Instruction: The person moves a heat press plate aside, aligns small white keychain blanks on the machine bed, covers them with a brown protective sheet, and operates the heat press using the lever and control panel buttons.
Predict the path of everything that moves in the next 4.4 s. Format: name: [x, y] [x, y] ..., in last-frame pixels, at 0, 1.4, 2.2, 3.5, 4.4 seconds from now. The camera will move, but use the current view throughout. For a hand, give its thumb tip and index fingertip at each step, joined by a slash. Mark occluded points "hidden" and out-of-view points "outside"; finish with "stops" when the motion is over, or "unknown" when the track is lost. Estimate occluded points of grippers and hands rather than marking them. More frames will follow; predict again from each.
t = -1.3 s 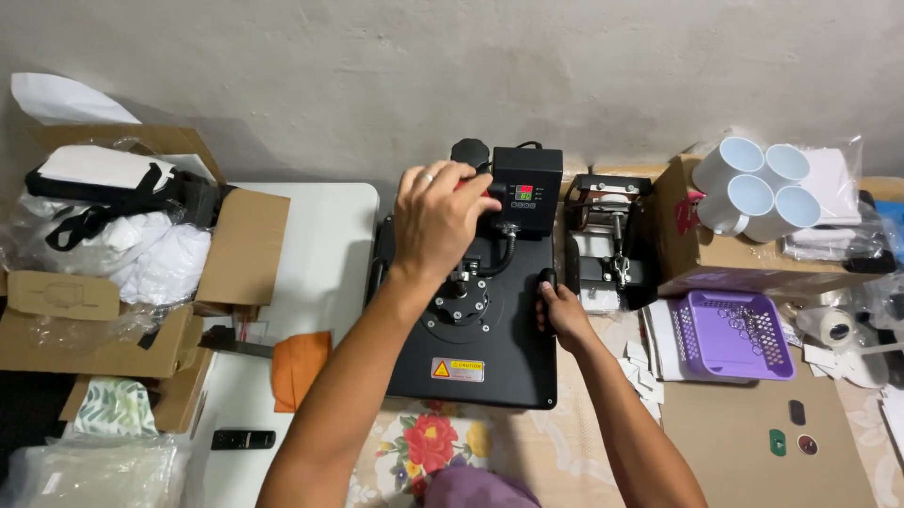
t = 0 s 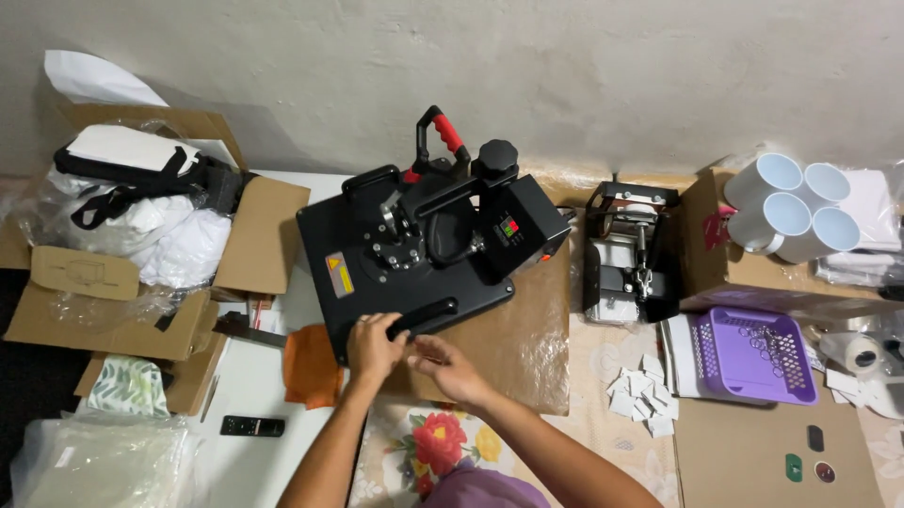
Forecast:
black heat press swing plate: [401, 254] [393, 222] stops
brown protective sheet: [501, 339] [490, 340] [481, 486] [470, 484] [490, 450]
left hand: [405, 334]/[401, 317] [377, 348]/[377, 349] outside outside/[344, 496] [440, 454]/[417, 426]
right hand: [410, 364]/[415, 339] [613, 350]/[607, 352] outside [572, 488]/[567, 485] outside

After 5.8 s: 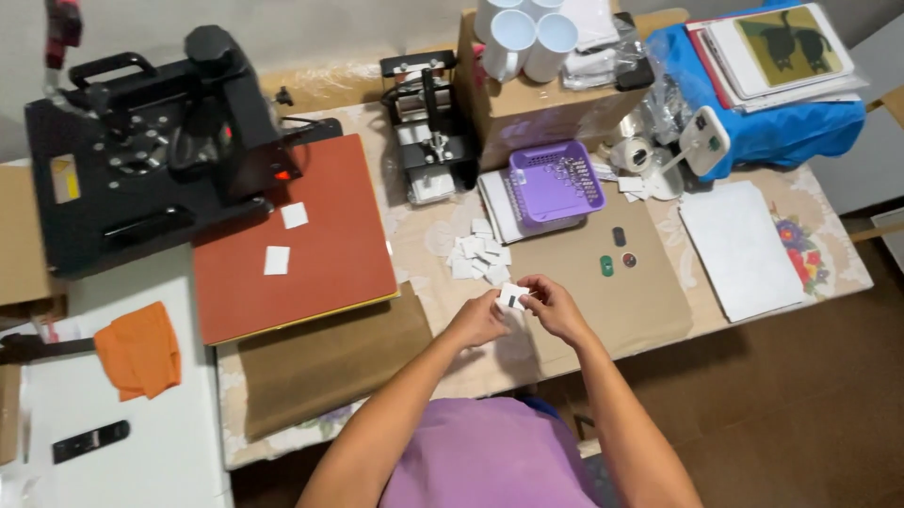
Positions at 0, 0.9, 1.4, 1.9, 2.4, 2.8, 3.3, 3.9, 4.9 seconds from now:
small white transfer paper square: [513, 298] [552, 294] [559, 296] [557, 299] [545, 304] [544, 305] [548, 306] [544, 306] [554, 303]
left hand: [510, 333]/[507, 296] [571, 319]/[529, 303] [572, 322]/[541, 291] [553, 313]/[539, 292] [552, 315]/[541, 298] stops
right hand: [521, 298]/[519, 283] [575, 316]/[571, 306] [568, 299]/[561, 287] [571, 307]/[569, 300] [551, 307]/[545, 306] [547, 315]/[544, 309] [551, 314]/[549, 307] [547, 308]/[544, 307] [560, 306]/[561, 301]

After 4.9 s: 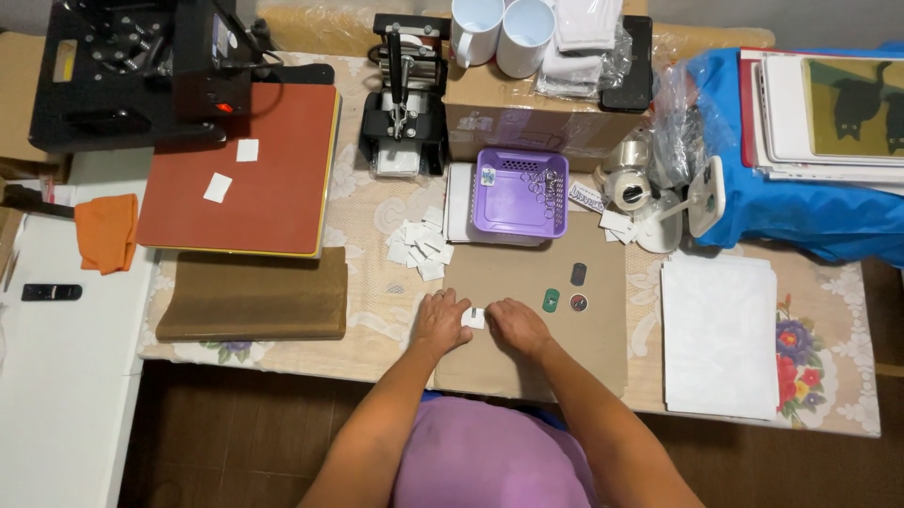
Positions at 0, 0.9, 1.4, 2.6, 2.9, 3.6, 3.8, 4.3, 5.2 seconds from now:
small white transfer paper square: [473, 317] [466, 319] [473, 317] [466, 317] [470, 317] [481, 317] [485, 315] [527, 291] [517, 288]
left hand: [471, 329]/[466, 312] [468, 330]/[468, 311] [470, 329]/[467, 311] [467, 330]/[461, 314] [470, 330]/[462, 313] [483, 330]/[481, 307] [485, 326]/[485, 306] [488, 301]/[489, 289] [488, 337]/[480, 320]
right hand: [491, 323]/[493, 318] [476, 325]/[476, 319] [485, 324]/[489, 319] [474, 317]/[482, 314] [480, 316]/[486, 315] [494, 314]/[495, 315] [501, 316]/[501, 315] [512, 331]/[517, 321] [528, 288]/[522, 280]

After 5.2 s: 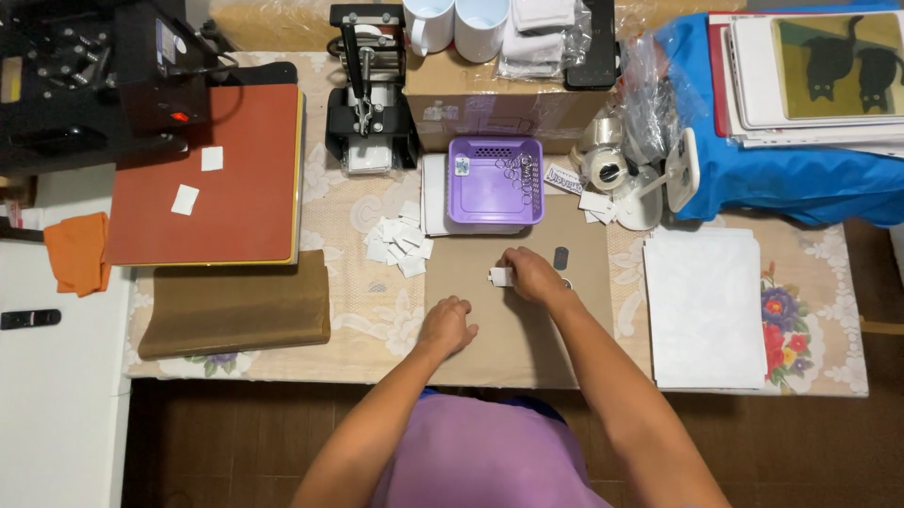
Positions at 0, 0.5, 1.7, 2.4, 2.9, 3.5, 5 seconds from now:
small white transfer paper square: [501, 277] [521, 280] [590, 214] hidden hidden hidden hidden
small white transfer paper square: [185, 200] [185, 200] [185, 200] [185, 200] [192, 196] [248, 210] [463, 324]
left hand: [475, 329]/[467, 312] [476, 324]/[467, 310] [434, 349]/[432, 342] [271, 282]/[270, 281] [210, 206]/[182, 195] [256, 226]/[245, 207] [457, 340]/[461, 308]
right hand: [512, 276]/[506, 269] [538, 281]/[535, 270] [593, 241]/[607, 235] [359, 312]/[359, 311] [261, 305]/[261, 305] [310, 292]/[313, 283] [476, 343]/[481, 325]

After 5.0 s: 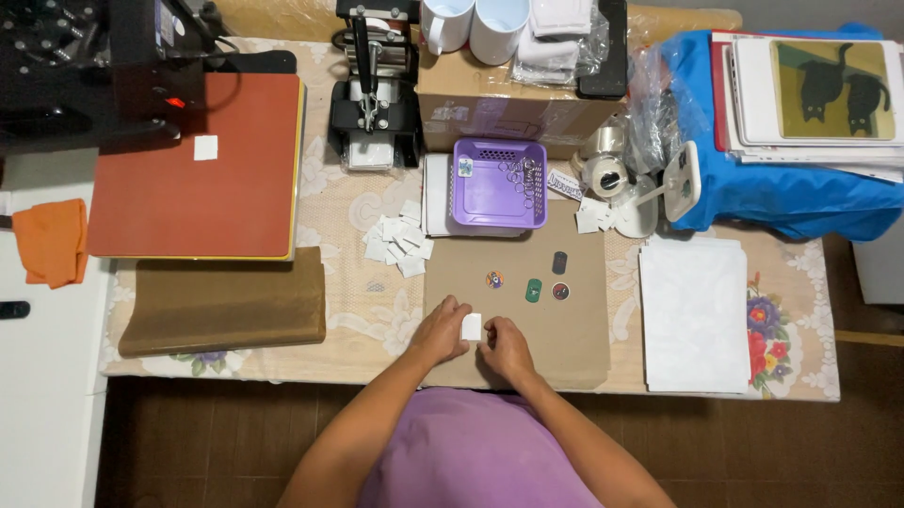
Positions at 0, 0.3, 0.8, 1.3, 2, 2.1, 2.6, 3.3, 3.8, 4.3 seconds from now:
small white transfer paper square: [470, 327] [470, 324] [471, 319] [472, 322] [461, 310] stops
left hand: [465, 344]/[469, 311] [470, 339]/[463, 316] [467, 323]/[463, 311] [473, 339]/[471, 308] [484, 309]/[444, 314] [475, 312]/[452, 329] [448, 335]/[448, 323] [458, 326]/[461, 291] [462, 326]/[462, 303] [463, 324]/[464, 301]
right hand: [482, 347]/[487, 329] [476, 349]/[482, 328] [475, 333]/[475, 322] [483, 328]/[483, 318] [486, 334]/[489, 315] [478, 342]/[485, 319] [481, 309]/[480, 301] [471, 321]/[471, 314] stops

